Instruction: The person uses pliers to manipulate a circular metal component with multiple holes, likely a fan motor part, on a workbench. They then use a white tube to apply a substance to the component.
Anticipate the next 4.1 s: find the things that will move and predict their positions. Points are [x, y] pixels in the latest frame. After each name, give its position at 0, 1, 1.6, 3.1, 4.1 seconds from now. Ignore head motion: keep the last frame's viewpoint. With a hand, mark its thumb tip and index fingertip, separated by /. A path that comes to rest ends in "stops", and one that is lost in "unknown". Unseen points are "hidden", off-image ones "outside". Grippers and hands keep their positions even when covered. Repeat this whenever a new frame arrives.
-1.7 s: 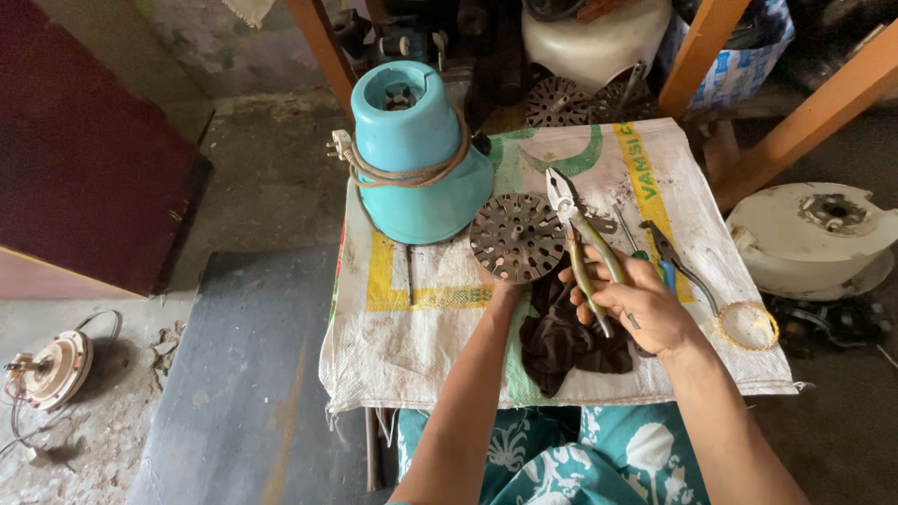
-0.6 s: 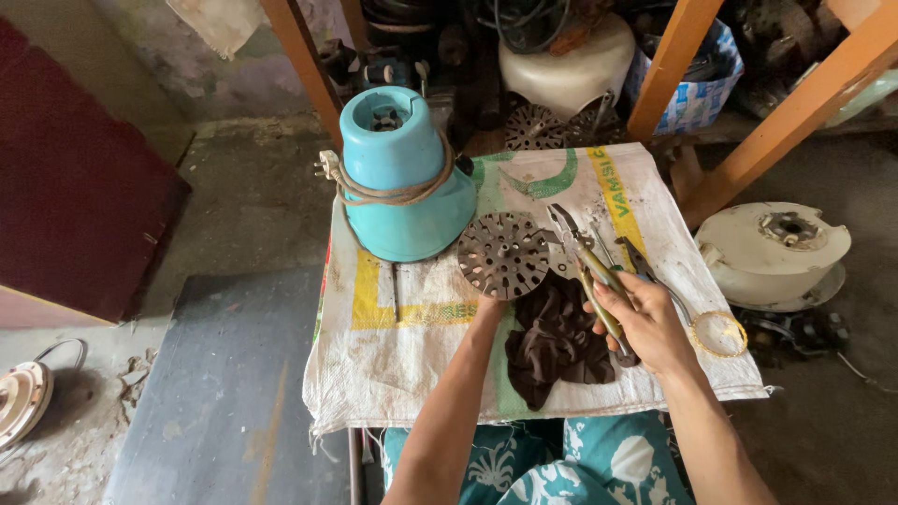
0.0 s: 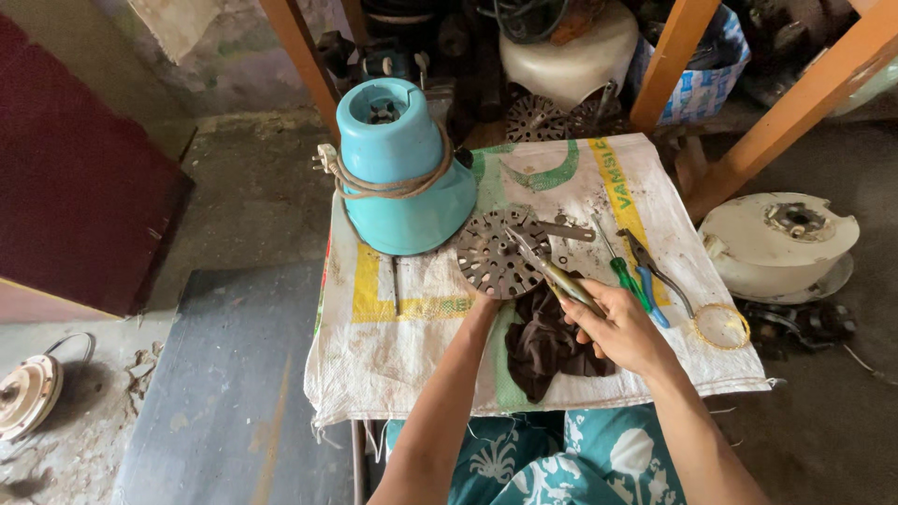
pliers with olive-green handles: [557, 276] [562, 252] [571, 251] [548, 231] [581, 266]
right hand: [565, 306]/[559, 302] [564, 270]/[566, 275] [584, 276]/[580, 276] [560, 253]/[568, 262] [606, 290]/[604, 308]

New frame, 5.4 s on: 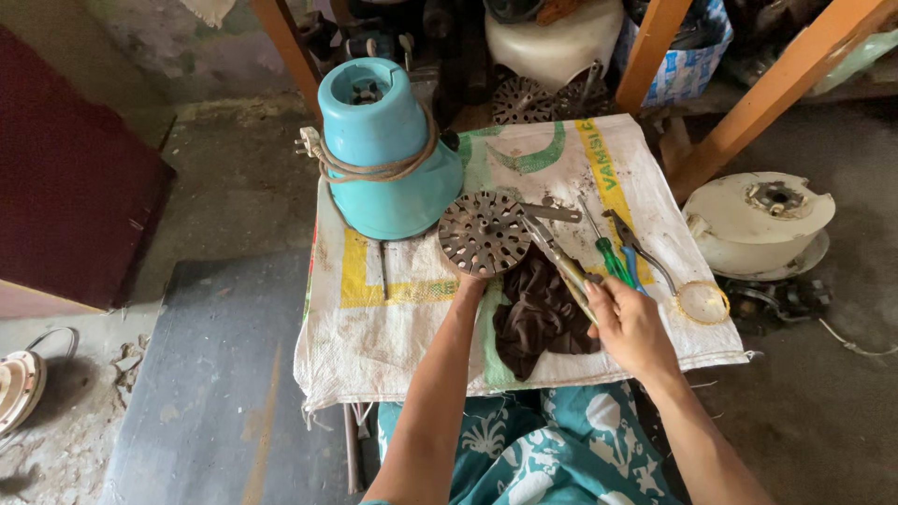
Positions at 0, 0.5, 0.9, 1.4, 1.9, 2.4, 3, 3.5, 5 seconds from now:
pliers with olive-green handles: [563, 262] [576, 272] [562, 288] [563, 289] [563, 266] [563, 282] [569, 272] [566, 260] [564, 238]
right hand: [589, 290]/[590, 304] [606, 308]/[607, 327] [591, 317]/[596, 335] [599, 315]/[602, 335] [592, 297]/[593, 316] [598, 284]/[589, 308] [598, 297]/[574, 284] [582, 302]/[584, 275] [607, 287]/[601, 233]

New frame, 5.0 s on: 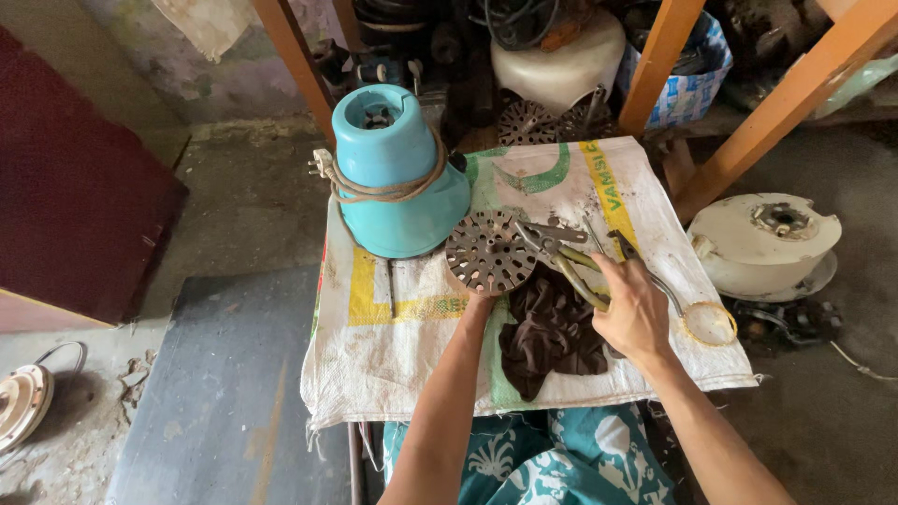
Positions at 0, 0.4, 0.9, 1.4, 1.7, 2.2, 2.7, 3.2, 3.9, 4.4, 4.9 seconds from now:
round perforated metal stator with shaft: hidden [488, 252] [492, 252] [490, 250] [491, 258] [491, 250] [508, 255] [503, 243] [518, 264] [524, 263] [517, 254]
pliers with olive-green handles: [564, 260] [565, 250] [552, 228] [542, 213] [534, 235] [560, 222] [573, 236] [584, 236] [599, 231] [586, 236] [580, 234]
right hand: [608, 309]/[600, 256] [601, 301]/[596, 244] [588, 277]/[584, 225] [577, 263]/[574, 209] [574, 273]/[558, 227] [571, 273]/[582, 235] [566, 285]/[596, 250] [574, 284]/[616, 255] [580, 280]/[620, 253] [571, 282]/[609, 254] [573, 283]/[604, 255]

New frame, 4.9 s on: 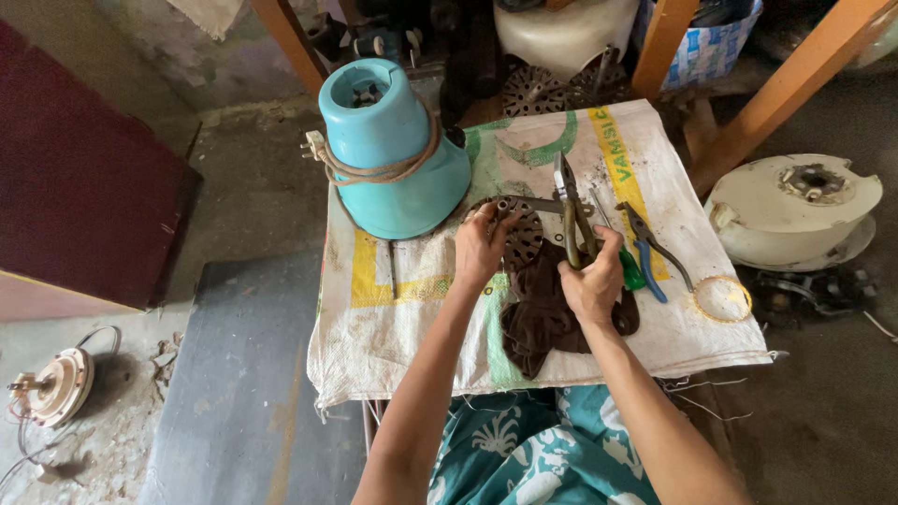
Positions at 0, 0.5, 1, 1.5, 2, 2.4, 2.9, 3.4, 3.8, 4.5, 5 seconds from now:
round perforated metal stator with shaft: [508, 233] [498, 232] [496, 232] [489, 232] [489, 230] [489, 233] [491, 233] [494, 234] [493, 233] [487, 233] [485, 235]
pliers with olive-green handles: [572, 210] [546, 217] [522, 241] [491, 261] [466, 258] [474, 267] [484, 285] [482, 261] [527, 248] [508, 260] [508, 260]
flat shiny metal blade strip: [547, 206] [547, 206] [547, 206] [547, 206] [547, 206] [547, 206] [547, 206] [547, 206] [547, 206] [529, 201] [532, 188]
left hand: [504, 220]/[498, 204] [531, 257]/[459, 219] [525, 252]/[474, 217] [523, 258]/[480, 212] [522, 261]/[479, 214] [520, 261]/[479, 217] [496, 244]/[481, 223] [517, 255]/[479, 221] [500, 245]/[484, 224] [478, 252]/[449, 215] [467, 255]/[443, 218]
right hand: [565, 262]/[597, 232] [559, 261]/[587, 234] [556, 275]/[564, 247] [570, 267]/[571, 249] [575, 264]/[578, 238] [564, 262]/[567, 241] [554, 285]/[557, 271] [551, 265]/[554, 242] [577, 246]/[588, 232] [546, 211]/[532, 189] [536, 192]/[540, 187]

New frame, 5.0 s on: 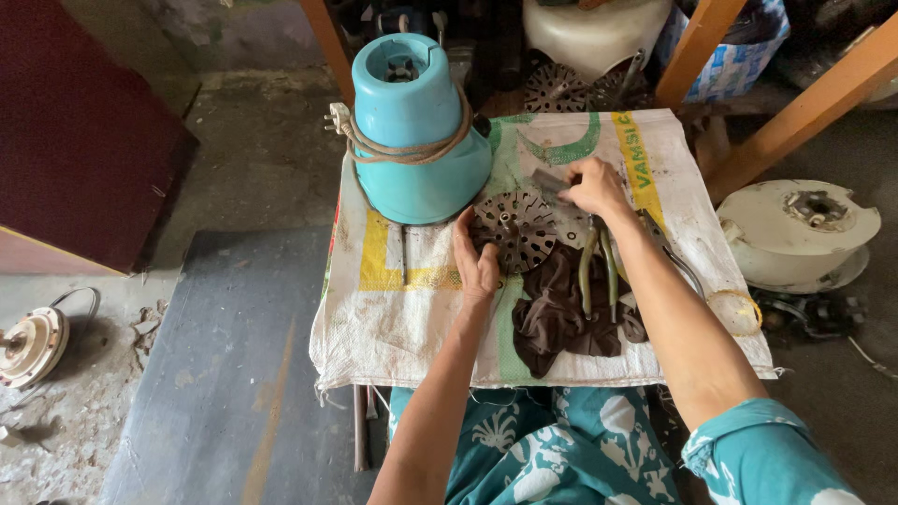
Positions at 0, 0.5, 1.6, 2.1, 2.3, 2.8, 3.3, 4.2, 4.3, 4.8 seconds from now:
flat shiny metal blade strip: [558, 188] [615, 150] [594, 207] [583, 209] [588, 209] [590, 211] [593, 210] [592, 206] [594, 207] [580, 199]
left hand: [492, 250]/[470, 210] [484, 230]/[470, 211] [496, 230]/[474, 210] stops
right hand: [562, 192]/[566, 188] [604, 141]/[622, 147] [560, 217]/[562, 222] [553, 224]/[557, 223] [557, 223]/[563, 227] [555, 226]/[564, 227] [557, 226]/[570, 226] [556, 225]/[568, 228] [557, 227]/[565, 224] [547, 226]/[557, 228]

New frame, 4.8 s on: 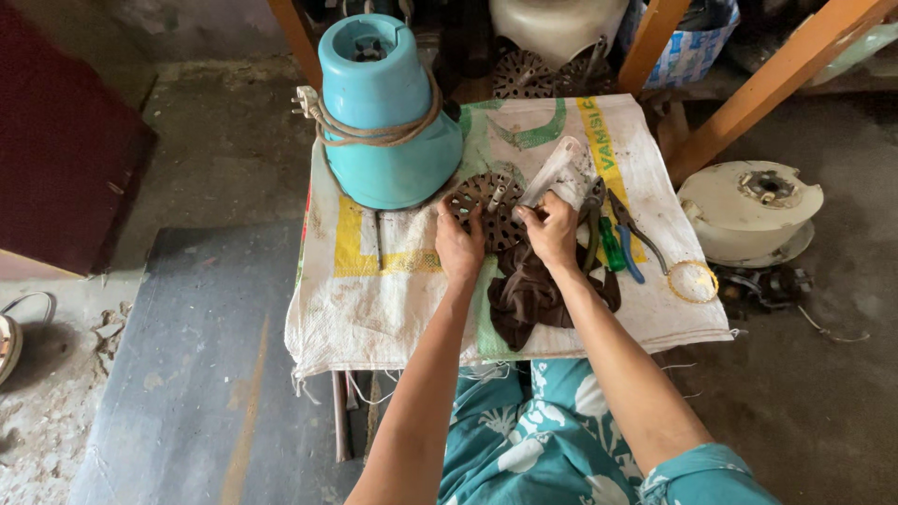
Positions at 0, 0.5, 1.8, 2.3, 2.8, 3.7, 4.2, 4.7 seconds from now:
flat shiny metal blade strip: [549, 174] [566, 186] [572, 192] [566, 191] stops
left hand: [476, 207]/[448, 192] [455, 210]/[440, 221] [478, 216]/[446, 215] stops
right hand: [520, 207]/[529, 209] [529, 202]/[537, 200] [538, 203]/[545, 201] [535, 207]/[544, 208] [529, 207]/[539, 205] [533, 207]/[540, 206] [528, 209]/[537, 213] [533, 208]/[542, 205]

